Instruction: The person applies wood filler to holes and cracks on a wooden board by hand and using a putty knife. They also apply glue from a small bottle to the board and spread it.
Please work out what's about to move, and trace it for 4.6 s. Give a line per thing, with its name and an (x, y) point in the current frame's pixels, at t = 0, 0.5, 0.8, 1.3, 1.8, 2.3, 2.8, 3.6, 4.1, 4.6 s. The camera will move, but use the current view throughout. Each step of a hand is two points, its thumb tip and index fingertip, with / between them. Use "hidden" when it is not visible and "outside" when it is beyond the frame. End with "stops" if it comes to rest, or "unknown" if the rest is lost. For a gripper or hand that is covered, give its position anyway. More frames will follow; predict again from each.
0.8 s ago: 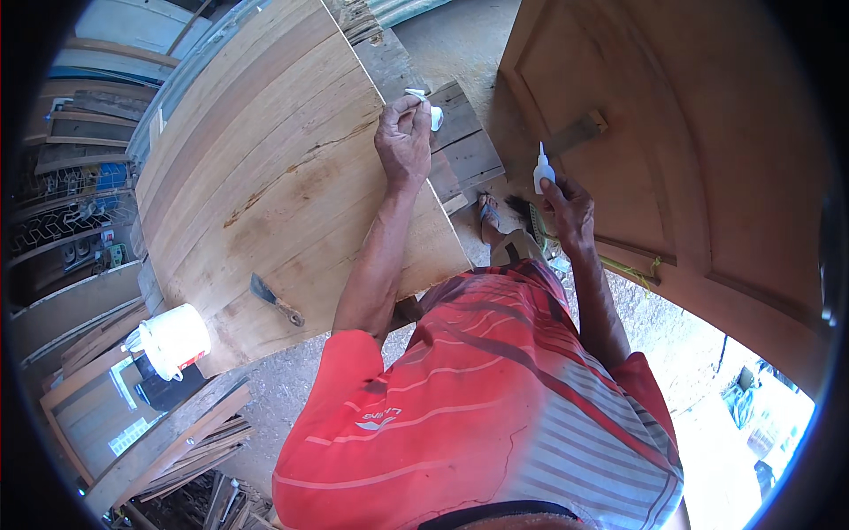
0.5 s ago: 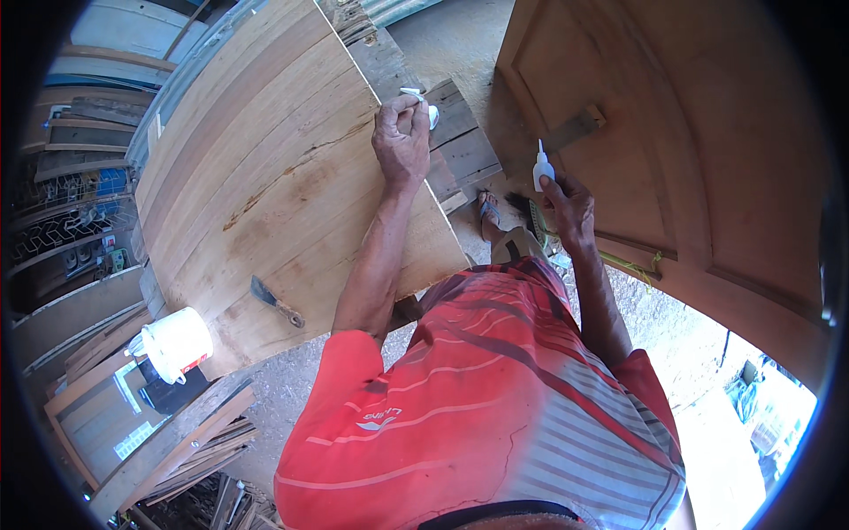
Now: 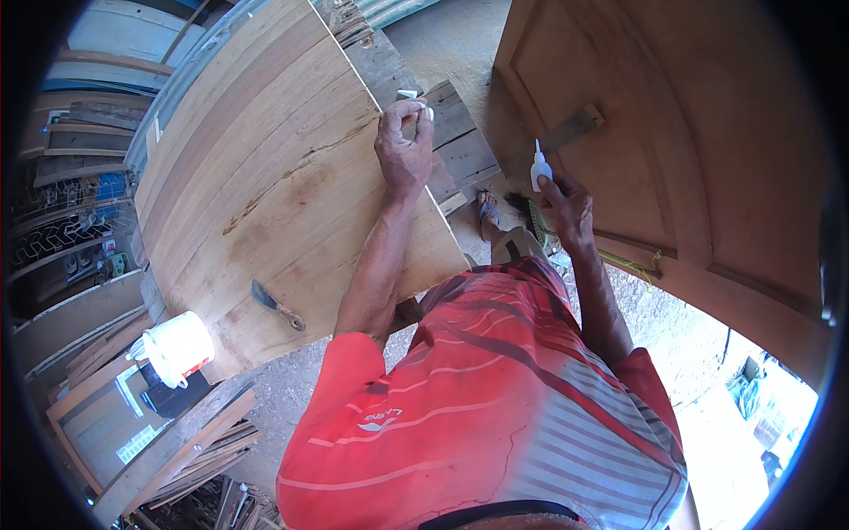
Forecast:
small white glue bottle: (540, 171) (537, 168) (524, 154) (468, 143) (456, 150) stops
small white glue bottle: (428, 114) (428, 114) (428, 114) (428, 114) (436, 95) (433, 95) (428, 96) (397, 126) (399, 145) (389, 159)
thin glue nozzle tip: hidden hidden hidden hidden (424, 101) (409, 102) (399, 106) (352, 107) (353, 112) (352, 117)
left hand: (427, 112)/(418, 107) (427, 109)/(416, 106) (428, 112)/(417, 109) (430, 111)/(418, 108) (428, 108)/(421, 104) (423, 113)/(407, 107) (411, 109)/(412, 103) (348, 113)/(354, 105) (349, 117)/(360, 110) (354, 126)/(365, 115)
right hand: (540, 179)/(539, 178) (537, 175)/(537, 175) (523, 164)/(524, 163) (471, 151)/(477, 140) (444, 109)/(450, 90) (434, 108)/(447, 94) (427, 113)/(440, 101) (415, 149)/(416, 127) (416, 157)/(418, 136) (404, 167)/(404, 149)

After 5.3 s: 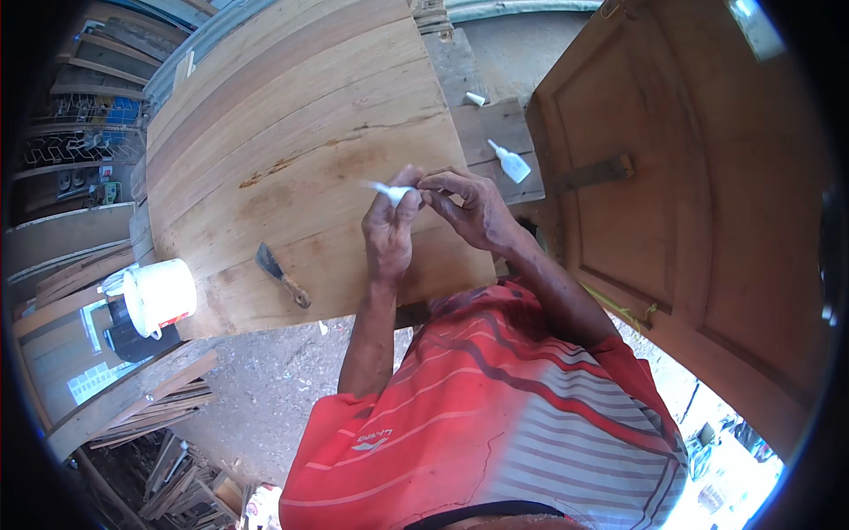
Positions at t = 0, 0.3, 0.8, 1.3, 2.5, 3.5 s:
small white glue bottle: (399, 196) (387, 207) (381, 221) (390, 208) (394, 210) (438, 194)
thin glue nozzle tip: (373, 185) (368, 203) (355, 228) (364, 234) (398, 179) (458, 146)
left hand: (407, 196)/(406, 172) (402, 206)/(391, 189) (386, 218)/(378, 207) (396, 214)/(379, 190) (313, 306)/(276, 289) (256, 268)/(236, 248)
right hand: (426, 198)/(424, 184) (471, 105)/(472, 93) (427, 169)/(419, 170) (512, 11)/(501, 1) (399, 219)/(399, 199) (447, 193)/(455, 192)

